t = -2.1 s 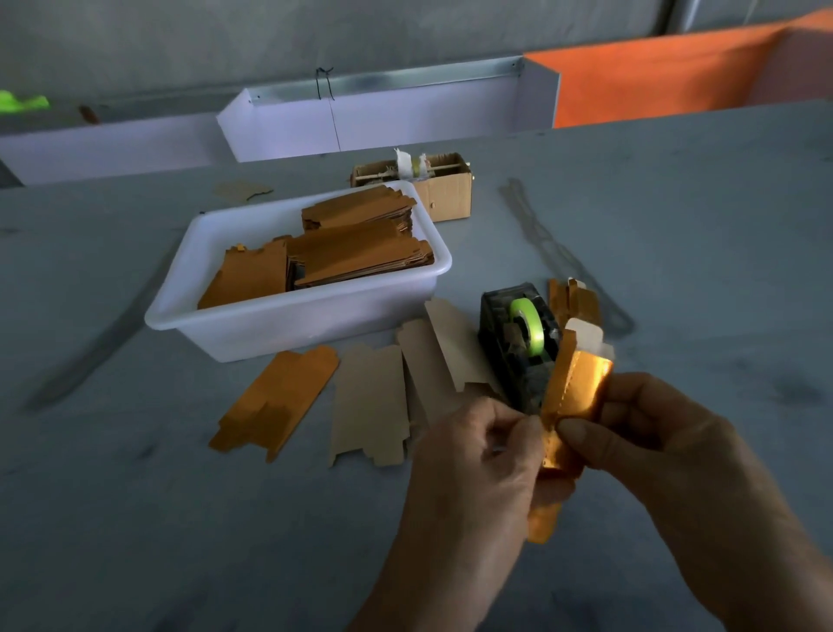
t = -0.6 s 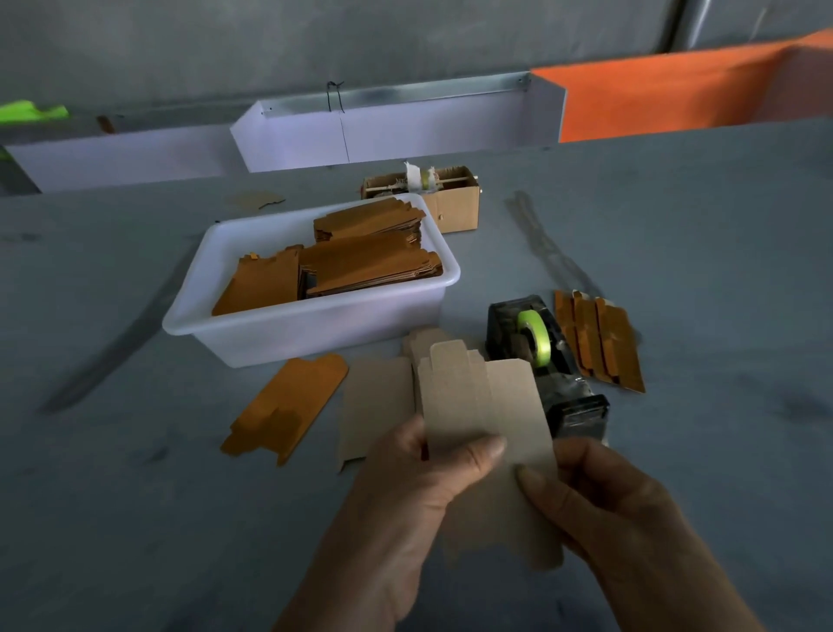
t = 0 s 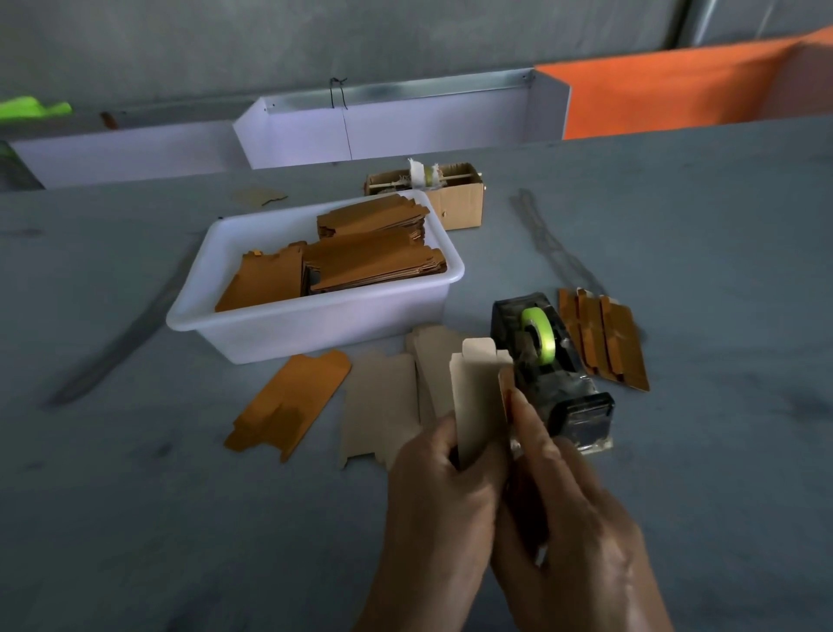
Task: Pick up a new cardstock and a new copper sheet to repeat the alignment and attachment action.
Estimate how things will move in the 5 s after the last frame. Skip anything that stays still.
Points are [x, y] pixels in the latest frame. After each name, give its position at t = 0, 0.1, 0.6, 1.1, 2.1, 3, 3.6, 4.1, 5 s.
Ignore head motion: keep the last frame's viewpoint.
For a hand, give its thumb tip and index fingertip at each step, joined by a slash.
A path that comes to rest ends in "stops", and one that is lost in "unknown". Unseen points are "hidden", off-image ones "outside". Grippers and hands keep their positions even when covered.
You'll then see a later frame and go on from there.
copper cardstock box blank: [484, 424] [492, 415] [523, 496] [531, 478] [537, 494] [598, 483] [583, 491] [580, 492] [541, 447]
left hand: [524, 423]/[519, 437] [521, 415]/[532, 447] [527, 461]/[510, 428] [519, 458]/[521, 422] [522, 462]/[529, 475] [568, 458]/[571, 471] [556, 475]/[555, 491] [554, 475]/[557, 494] [537, 429]/[550, 438]
right hand: [473, 502]/[491, 397] [478, 503]/[491, 390] [529, 472]/[503, 443] [521, 460]/[515, 432] [543, 444]/[516, 447] [562, 386]/[557, 397] [580, 404]/[585, 422] [593, 414]/[591, 433] [563, 455]/[558, 395]

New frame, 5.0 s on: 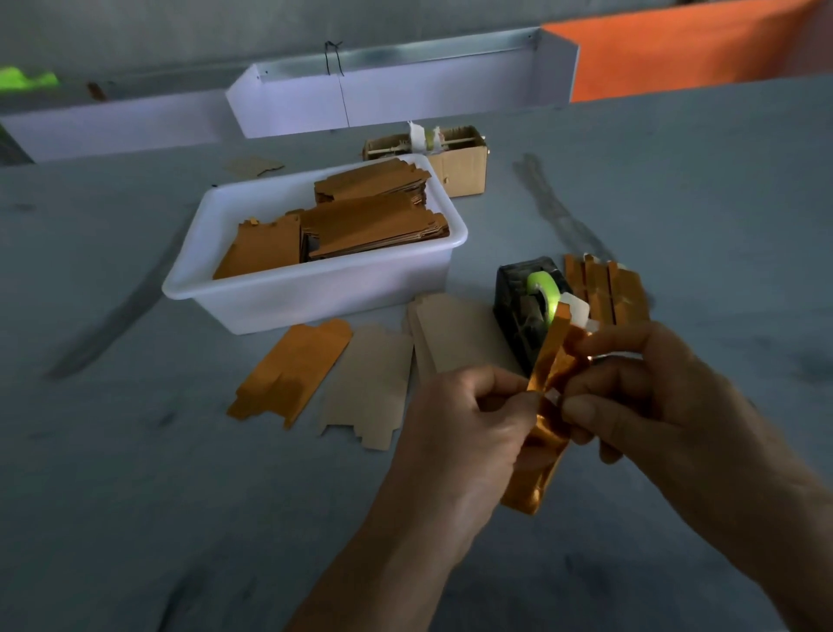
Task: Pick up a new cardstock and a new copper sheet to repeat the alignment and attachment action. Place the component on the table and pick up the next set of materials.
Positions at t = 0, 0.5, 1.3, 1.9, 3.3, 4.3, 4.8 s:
copper cardstock box blank: [549, 404] [553, 419] [541, 398] [642, 282] [649, 305] stops
copper cardstock box blank: [463, 340] [463, 340] [463, 340] [463, 340] [451, 381] [462, 391] [491, 422]
left hand: [544, 389]/[557, 398] [560, 399]/[567, 412] [520, 403]/[538, 409] [465, 356]/[421, 369] [441, 429]/[446, 444] [490, 402]/[493, 410] [495, 415]/[514, 404]
right hand: [572, 412]/[567, 353] [536, 411]/[569, 380] [519, 430]/[565, 379] [630, 265]/[633, 246] [518, 387]/[505, 362] [466, 453]/[481, 397] [511, 429]/[520, 381]

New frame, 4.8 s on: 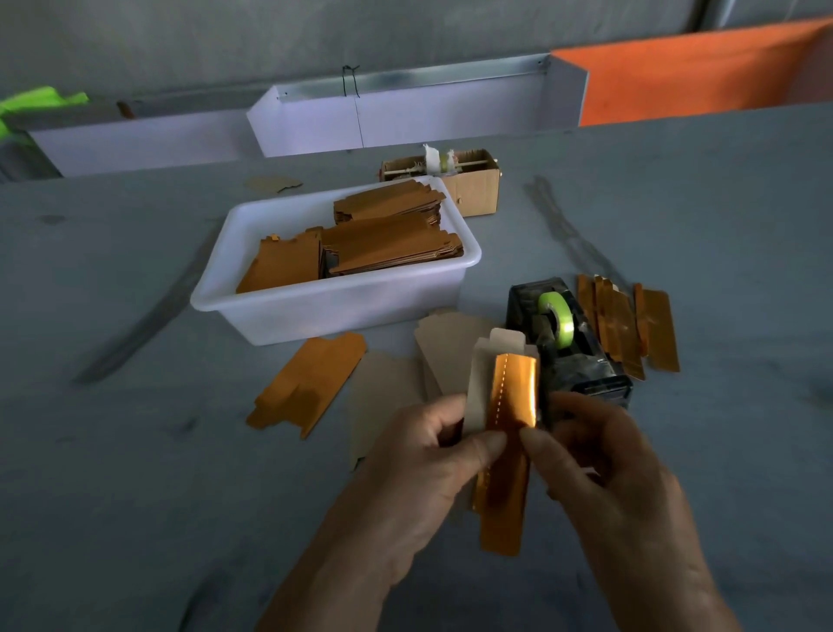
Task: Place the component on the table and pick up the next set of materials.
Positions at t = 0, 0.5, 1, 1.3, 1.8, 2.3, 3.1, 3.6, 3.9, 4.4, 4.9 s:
copper cardstock box blank: [505, 437] [526, 472] [543, 437] [561, 434] [555, 462] [598, 457] [601, 464] [610, 462] [621, 455] [641, 441] [585, 446]
left hand: [509, 430]/[527, 420] [526, 441]/[542, 431] [527, 512]/[521, 460] [556, 519]/[534, 478] [542, 435]/[554, 441] [568, 429]/[572, 450] [546, 440]/[578, 430] [534, 438]/[568, 460] unknown
right hand: [526, 443]/[533, 397] [533, 441]/[516, 428] [522, 434]/[516, 423] [534, 441]/[523, 430] [608, 360]/[606, 372] [587, 368]/[584, 376] [610, 381]/[606, 397] [606, 398]/[602, 411] [607, 396]/[608, 411] [739, 391]/[729, 405] [622, 449]/[589, 423]

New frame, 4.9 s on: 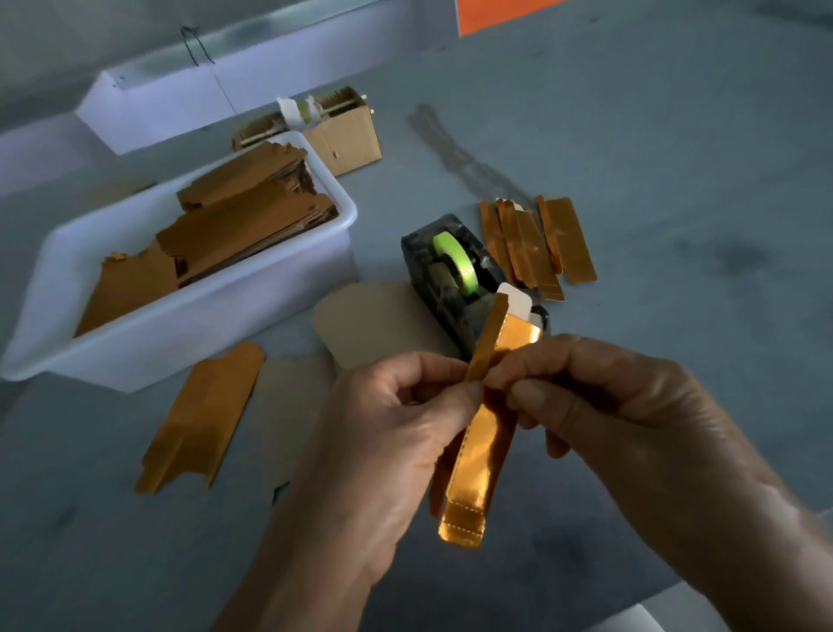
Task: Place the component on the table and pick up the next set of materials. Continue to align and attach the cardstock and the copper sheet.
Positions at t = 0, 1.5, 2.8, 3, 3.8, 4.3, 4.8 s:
copper cardstock box blank: [487, 417] [439, 358] [476, 239] stops
copper cardstock box blank: [380, 328] [380, 328] [352, 345] [326, 341] [382, 384] [389, 377] [397, 425]
left hand: [490, 373]/[500, 361] [460, 379]/[436, 365] [329, 374]/[329, 382] [316, 392]/[292, 404] [399, 394]/[394, 366] [414, 383]/[409, 365] [402, 393]/[431, 395]
right hand: [526, 410]/[483, 390] [425, 411]/[471, 332] [562, 230]/[550, 203] [474, 331]/[456, 306] [407, 416]/[402, 411] [396, 432]/[390, 330] [413, 415]/[390, 379]

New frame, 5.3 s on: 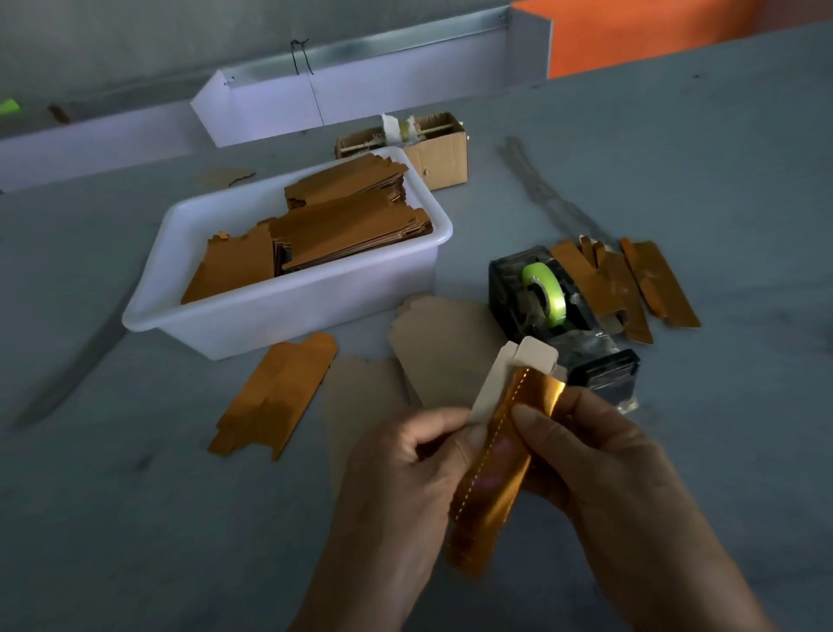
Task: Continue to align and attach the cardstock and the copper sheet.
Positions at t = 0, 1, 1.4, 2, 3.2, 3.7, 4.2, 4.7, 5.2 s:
copper cardstock box blank: [502, 450] [525, 446] [543, 380] [587, 377] [609, 374] [609, 366] [590, 404] [587, 408] [605, 370]
left hand: [493, 418]/[502, 403] [514, 422]/[521, 424] [518, 367]/[531, 376] [562, 361]/[573, 371] [585, 352]/[593, 358] [583, 349]/[589, 351] [580, 387]/[586, 394] [591, 396]/[591, 407] [574, 374]/[589, 397]
right hand: [525, 422]/[498, 402] [516, 394]/[514, 387] [608, 321]/[597, 339] [604, 340]/[580, 357] [622, 372]/[620, 384] [684, 363]/[667, 366] [613, 406]/[566, 358] [575, 393]/[592, 312] [571, 380]/[617, 301]

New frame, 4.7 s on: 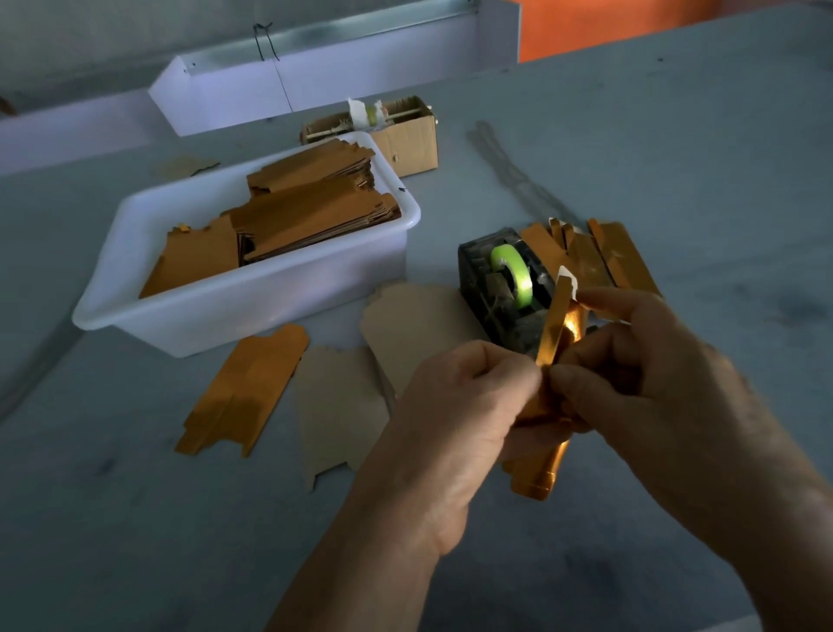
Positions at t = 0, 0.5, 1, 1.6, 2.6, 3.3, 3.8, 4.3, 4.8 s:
copper cardstock box blank: [552, 384] [567, 345] [550, 381] [608, 277] [628, 286] stops
copper cardstock box blank: [411, 330] [411, 330] [411, 330] [435, 347] [453, 376] [432, 391] [439, 372] [473, 417] [490, 417]
left hand: [556, 372]/[557, 384] [540, 352]/[555, 374] [531, 385]/[549, 392] [421, 341]/[382, 350] [408, 367]/[408, 374] [453, 386]/[435, 353] [466, 379]/[465, 370] [478, 403]/[501, 386] [474, 395]/[476, 358]
right hand: [541, 371]/[556, 289] [535, 357]/[578, 276] [554, 400]/[527, 360] [626, 266]/[650, 255] [521, 400]/[486, 359] [485, 423]/[477, 414] [437, 437]/[467, 389] [494, 401]/[479, 378] [490, 398]/[475, 380]

